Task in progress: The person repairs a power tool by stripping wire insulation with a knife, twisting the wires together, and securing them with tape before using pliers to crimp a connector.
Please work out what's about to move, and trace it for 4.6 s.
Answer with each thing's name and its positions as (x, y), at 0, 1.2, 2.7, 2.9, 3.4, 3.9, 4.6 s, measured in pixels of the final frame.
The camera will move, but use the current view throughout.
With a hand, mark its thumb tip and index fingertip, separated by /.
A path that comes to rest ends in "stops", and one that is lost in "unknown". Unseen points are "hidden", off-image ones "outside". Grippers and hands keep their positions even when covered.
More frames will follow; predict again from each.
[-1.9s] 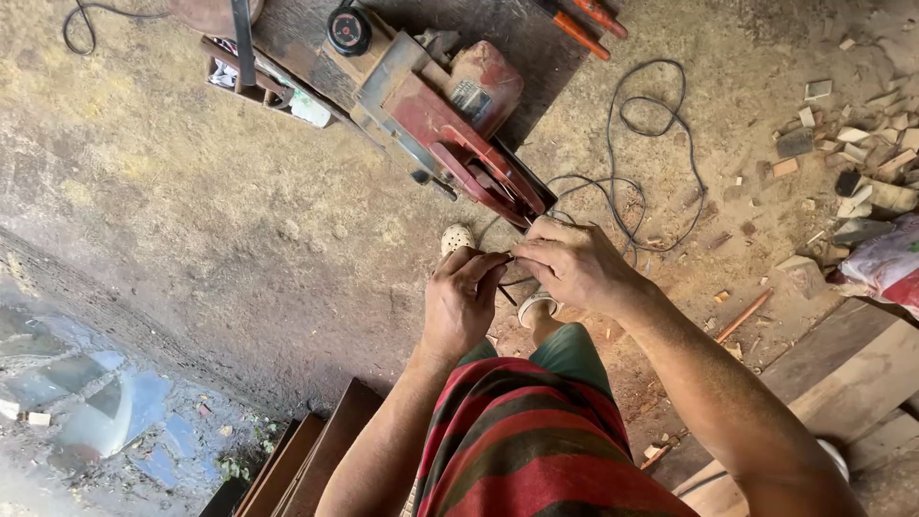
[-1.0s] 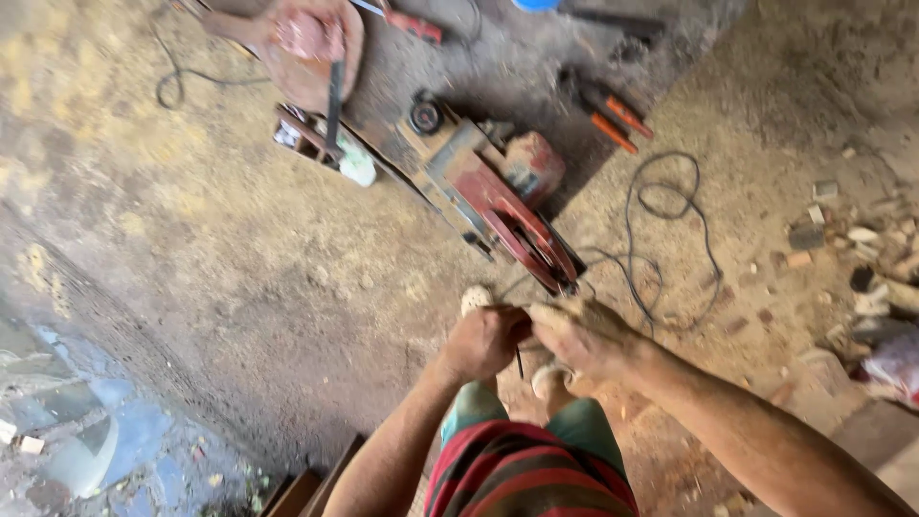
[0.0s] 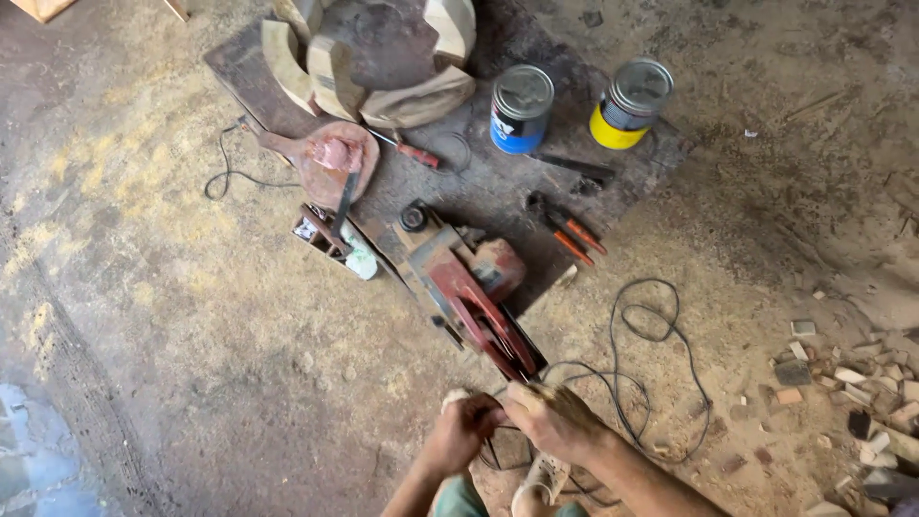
black power cord with spliced white wires: (504, 412) (540, 422) (540, 433) (538, 433) (537, 436) (540, 427) (540, 421)
left hand: (501, 413)/(501, 414) (532, 419)/(536, 415) (540, 434)/(538, 425) (536, 433)/(536, 427) (529, 436)/(535, 428) (537, 429)/(537, 422) (534, 417)/(531, 413)
right hand: (508, 412)/(515, 410) (549, 418)/(544, 420) (554, 439)/(542, 443) (557, 439)/(543, 446) (547, 442)/(543, 446) (560, 438)/(548, 445) (550, 447)/(547, 446)

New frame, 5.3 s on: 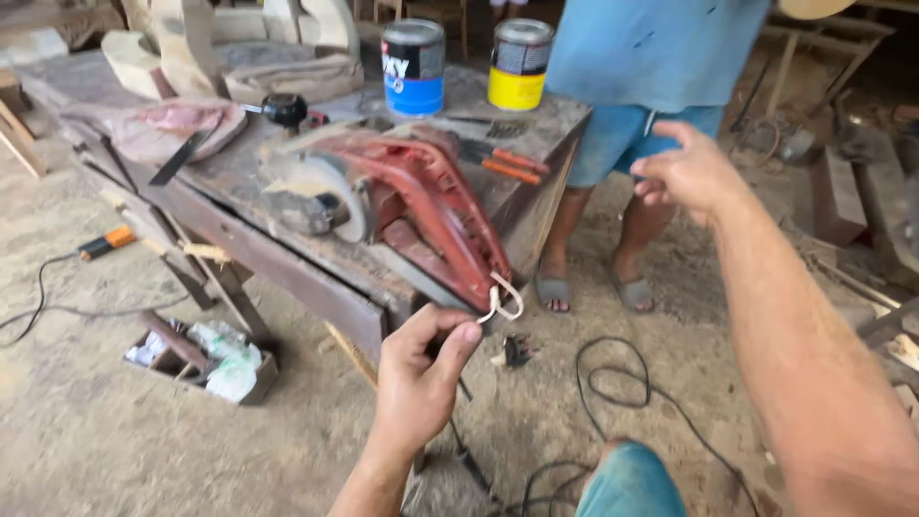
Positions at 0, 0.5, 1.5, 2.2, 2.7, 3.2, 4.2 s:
black power cord with spliced white wires: (480, 320) (446, 314) (441, 317) (435, 328) (455, 360) (502, 366) (502, 366)
roll of tan packing tape: (814, 6) (814, 6) (814, 6) (695, 77) (657, 321) (661, 414) (546, 463)
left hand: (474, 326)/(473, 328) (449, 322)/(451, 319) (433, 328)/(440, 322) (430, 337)/(434, 338) (460, 353)/(452, 338) (646, 436)/(596, 378) (573, 459)/(574, 446)
right hand: (633, 165)/(651, 126) (611, 164)/(637, 100) (673, 79)/(719, 39) (715, 69)/(736, 43) (664, 263)/(664, 260) (672, 346)/(673, 341) (749, 459)/(739, 470)

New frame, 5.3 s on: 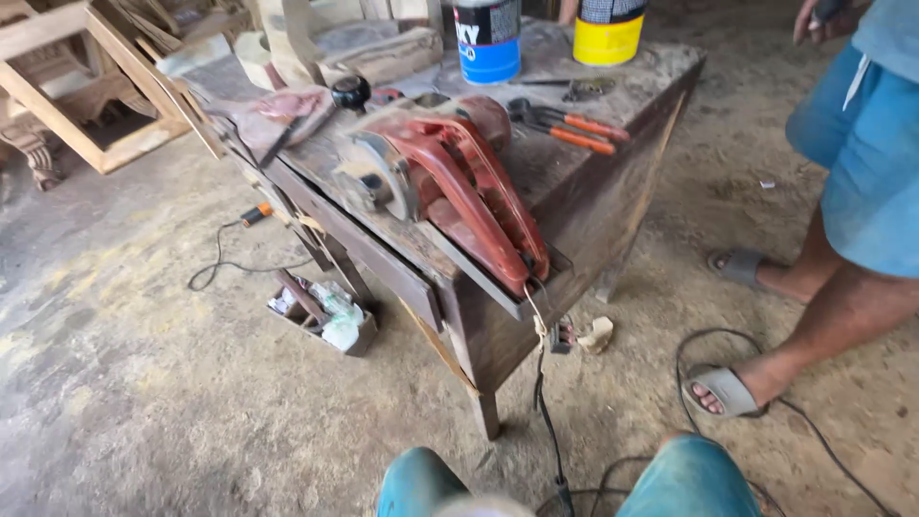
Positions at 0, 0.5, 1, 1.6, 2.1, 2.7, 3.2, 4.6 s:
black power cord with spliced white wires: (541, 359) (541, 359) (541, 359) (541, 359) (541, 359) (541, 359) (541, 359) (493, 356)
roll of tan packing tape: (481, 508) (475, 493) (467, 475) (495, 297) (521, 136) stops
strip of tan packing tape: hidden hidden hidden (700, 347) (692, 437) (606, 486) (582, 512) (528, 377)
left hand: (484, 412)/(478, 405) (492, 386)/(484, 379) (497, 310)/(485, 298) (568, 69)/(564, 72) (763, 452)/(731, 333) outside (546, 514)/(570, 511) (495, 362)/(481, 327)
right hand: outside/(658, 502) outside outside/(714, 501) (714, 342)/(713, 339) (706, 425)/(706, 412) (636, 485)/(579, 456) (609, 450)/(551, 446) (511, 354)/(502, 347)

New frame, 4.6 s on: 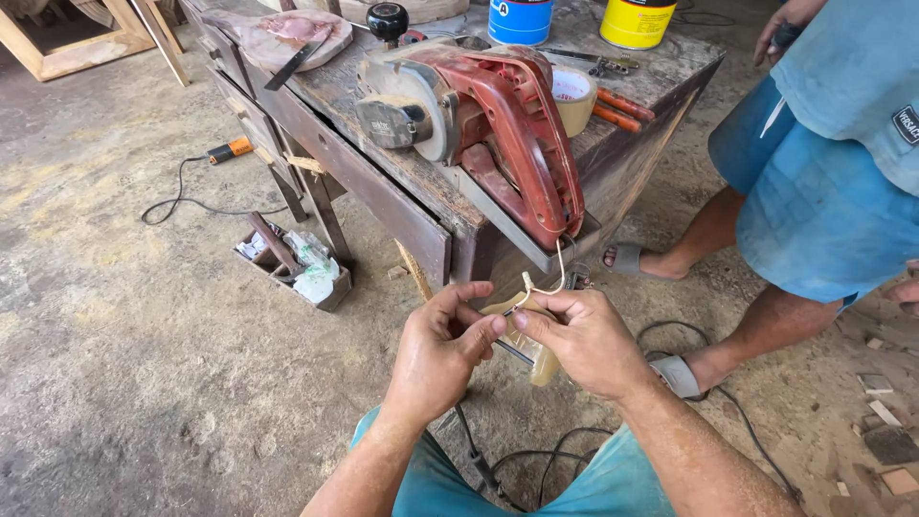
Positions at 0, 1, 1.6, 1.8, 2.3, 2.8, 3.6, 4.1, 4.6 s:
black power cord with spliced white wires: (511, 310) (509, 310) (510, 317) (506, 320) (499, 336) (497, 329) (505, 321) (513, 317) (517, 313)
strip of tan packing tape: (531, 342) (537, 351) (529, 359) (522, 358) (523, 331) (510, 331) (497, 314) (495, 306) (532, 340)
left hand: (504, 322)/(491, 288) (505, 318)/(506, 308) (501, 323)/(507, 316) (502, 324)/(507, 319) (508, 354)/(505, 333) (497, 328)/(465, 296) (498, 340)/(498, 325) (507, 331)/(502, 319) (510, 320)/(510, 316)
right hand: (517, 317)/(507, 311) (515, 322)/(505, 320) (545, 333)/(524, 302) (548, 339)/(520, 328) (534, 303)/(519, 295) (521, 291)/(509, 295) (510, 282)/(508, 285) (525, 292)/(522, 254) (528, 344)/(526, 345)

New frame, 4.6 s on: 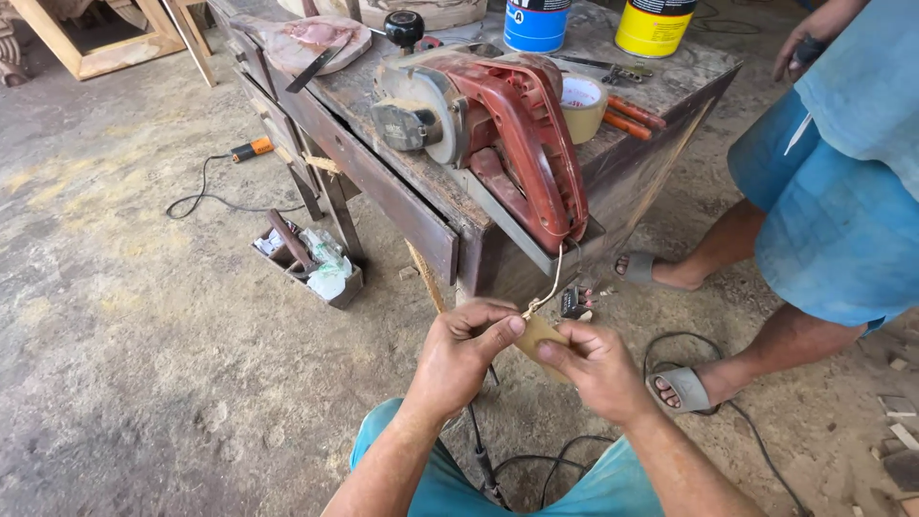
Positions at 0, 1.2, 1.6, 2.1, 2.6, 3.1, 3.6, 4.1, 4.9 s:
strip of tan packing tape: (541, 342) (495, 308) (502, 302) (509, 315) (502, 301) (523, 365) (528, 353) (478, 315) (502, 300)
left hand: (520, 321)/(520, 317) (520, 325)/(525, 313) (515, 313)/(519, 302) (523, 340)/(481, 296) (521, 322)/(517, 313) (521, 328)/(506, 329) (498, 343)/(524, 309) (501, 317)/(504, 312) (499, 332)/(508, 324)
right hand: (537, 346)/(535, 347) (547, 314)/(535, 306) (537, 308)/(535, 296) (535, 304)/(540, 283) (534, 305)/(535, 303) (527, 314)/(531, 333) (537, 299)/(532, 319) (530, 325)/(511, 316) (530, 304)/(524, 324)

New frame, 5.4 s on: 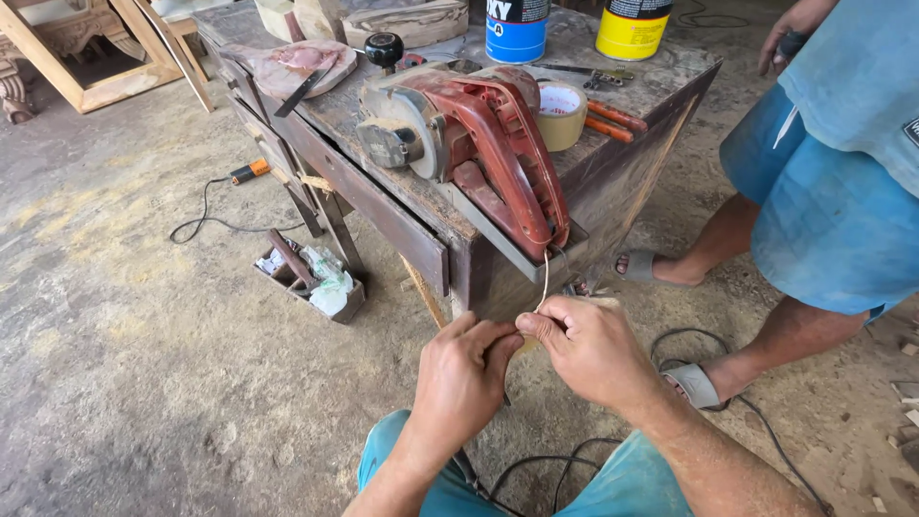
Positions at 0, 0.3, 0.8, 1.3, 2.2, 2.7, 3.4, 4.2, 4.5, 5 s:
black power cord with spliced white wires: (523, 332) (524, 334) (525, 322) (523, 325) (506, 334) (510, 324) (512, 323) (518, 335) (533, 326) (533, 309)
strip of tan packing tape: (523, 349) (538, 383) (526, 350) (495, 339) (489, 311) (491, 305) (504, 354) (515, 315) (503, 308) (497, 297)
left hand: (520, 339)/(513, 330) (523, 338)/(514, 347) (492, 338)/(510, 320) (498, 327)/(503, 317) (491, 315)/(492, 303) (508, 337)/(504, 322) (508, 335)/(516, 340) (521, 351)/(484, 318) (509, 356)/(529, 327) (520, 326)/(521, 301)
right hand: (520, 318)/(537, 327) (526, 322)/(531, 332) (530, 306)/(522, 323) (564, 365)/(552, 303) (513, 320)/(513, 335) (519, 318)/(519, 340) (566, 342)/(527, 318) (531, 307)/(530, 310) (522, 304)/(528, 298) (543, 321)/(542, 290)

